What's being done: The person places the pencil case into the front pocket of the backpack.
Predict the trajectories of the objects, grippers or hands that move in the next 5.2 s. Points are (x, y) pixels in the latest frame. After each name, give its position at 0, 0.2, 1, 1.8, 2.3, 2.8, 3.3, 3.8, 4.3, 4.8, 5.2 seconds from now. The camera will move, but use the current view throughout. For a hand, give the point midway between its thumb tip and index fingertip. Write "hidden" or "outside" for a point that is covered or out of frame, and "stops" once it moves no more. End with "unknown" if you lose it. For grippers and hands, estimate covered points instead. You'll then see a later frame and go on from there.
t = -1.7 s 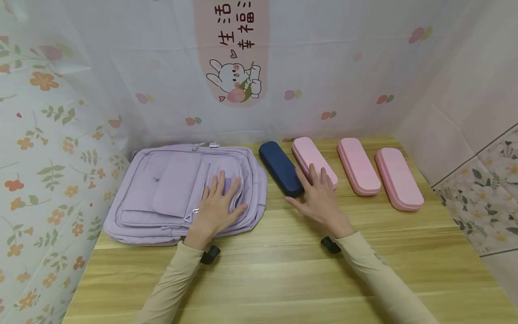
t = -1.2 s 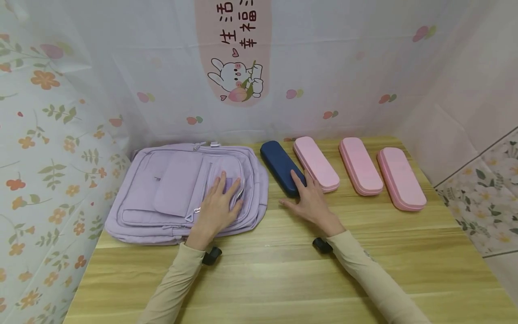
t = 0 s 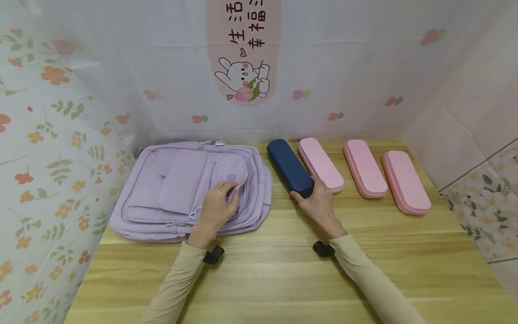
navy blue pencil case: (290, 167) (289, 168) (285, 168) (259, 181) (245, 190) (234, 193) (223, 195) (219, 196) (216, 195) stops
left hand: (240, 188) (237, 185) (219, 174) (204, 168) (202, 166) (202, 165) (204, 164) (207, 165) (205, 165) (189, 166) (176, 169)
right hand: (305, 185) (305, 187) (302, 189) (284, 198) (273, 198) (262, 194) (248, 196) (232, 196) (224, 196) (248, 189) (297, 172)

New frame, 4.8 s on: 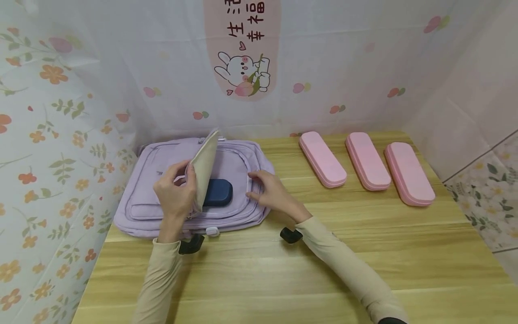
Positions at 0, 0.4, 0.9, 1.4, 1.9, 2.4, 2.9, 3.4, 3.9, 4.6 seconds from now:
pink pencil case: (323, 158) (323, 158) (322, 158) (324, 156) (312, 149) (273, 157) (249, 169) (237, 168) (229, 164) (224, 166)
left hand: (191, 163) (178, 166) (170, 169) stops
right hand: (250, 185) (299, 167) (339, 176) (338, 174) (328, 171) (296, 177) (276, 181) (267, 171) (257, 164) (243, 168)

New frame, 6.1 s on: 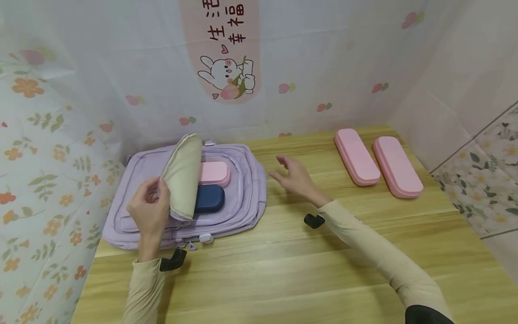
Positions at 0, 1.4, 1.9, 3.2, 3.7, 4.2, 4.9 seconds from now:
pink pencil case: (357, 157) (357, 155) (356, 156) (335, 152) (321, 152) (305, 155) (283, 162)
right hand: (276, 165) (365, 170) (368, 172) (352, 170) (337, 171) (324, 172) (306, 177)

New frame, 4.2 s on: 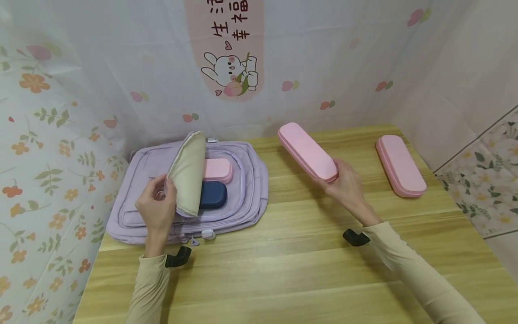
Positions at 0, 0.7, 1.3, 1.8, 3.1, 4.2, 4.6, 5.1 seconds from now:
pink pencil case: (308, 153) (286, 160) (261, 170) (251, 179) (239, 181) (231, 183) (225, 184) (222, 183)
left hand: (169, 178) (170, 178) (173, 178) (176, 178) (179, 165) (195, 166) (199, 167) (202, 167)
right hand: (327, 170) (308, 175) (288, 183) (281, 187) (276, 181) (261, 185) (254, 185) (246, 184)

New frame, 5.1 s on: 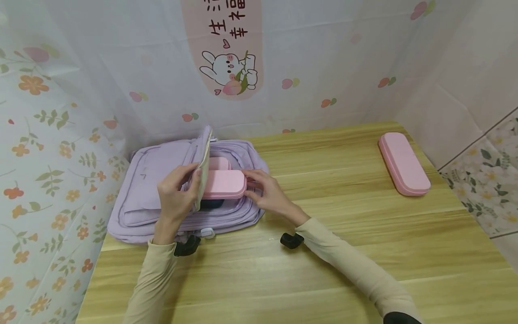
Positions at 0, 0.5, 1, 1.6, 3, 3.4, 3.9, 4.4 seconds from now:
left hand: (200, 168) (201, 169) (202, 170) (204, 173) (209, 176) stops
right hand: (245, 183) (237, 184) (229, 184) (240, 185) (317, 158) (347, 157) (391, 163) (416, 170)

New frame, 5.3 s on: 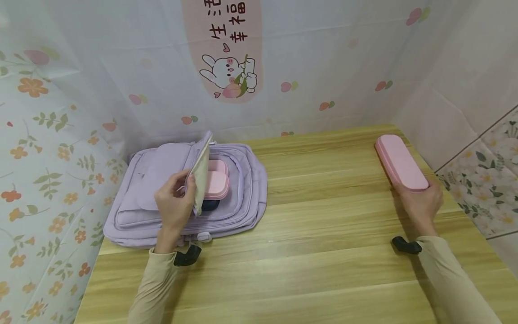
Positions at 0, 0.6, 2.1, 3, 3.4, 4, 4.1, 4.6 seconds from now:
pink pencil case: (401, 164) (375, 147) (242, 157) (236, 154) (232, 157) (228, 159) (227, 160) (223, 160)
left hand: (194, 174) (183, 172) (177, 173) (186, 172) (193, 173) (201, 174) (203, 174) (206, 176)
right hand: (417, 181) (392, 167) (271, 158) (267, 151) (262, 153) (252, 156) (250, 157) (245, 159)

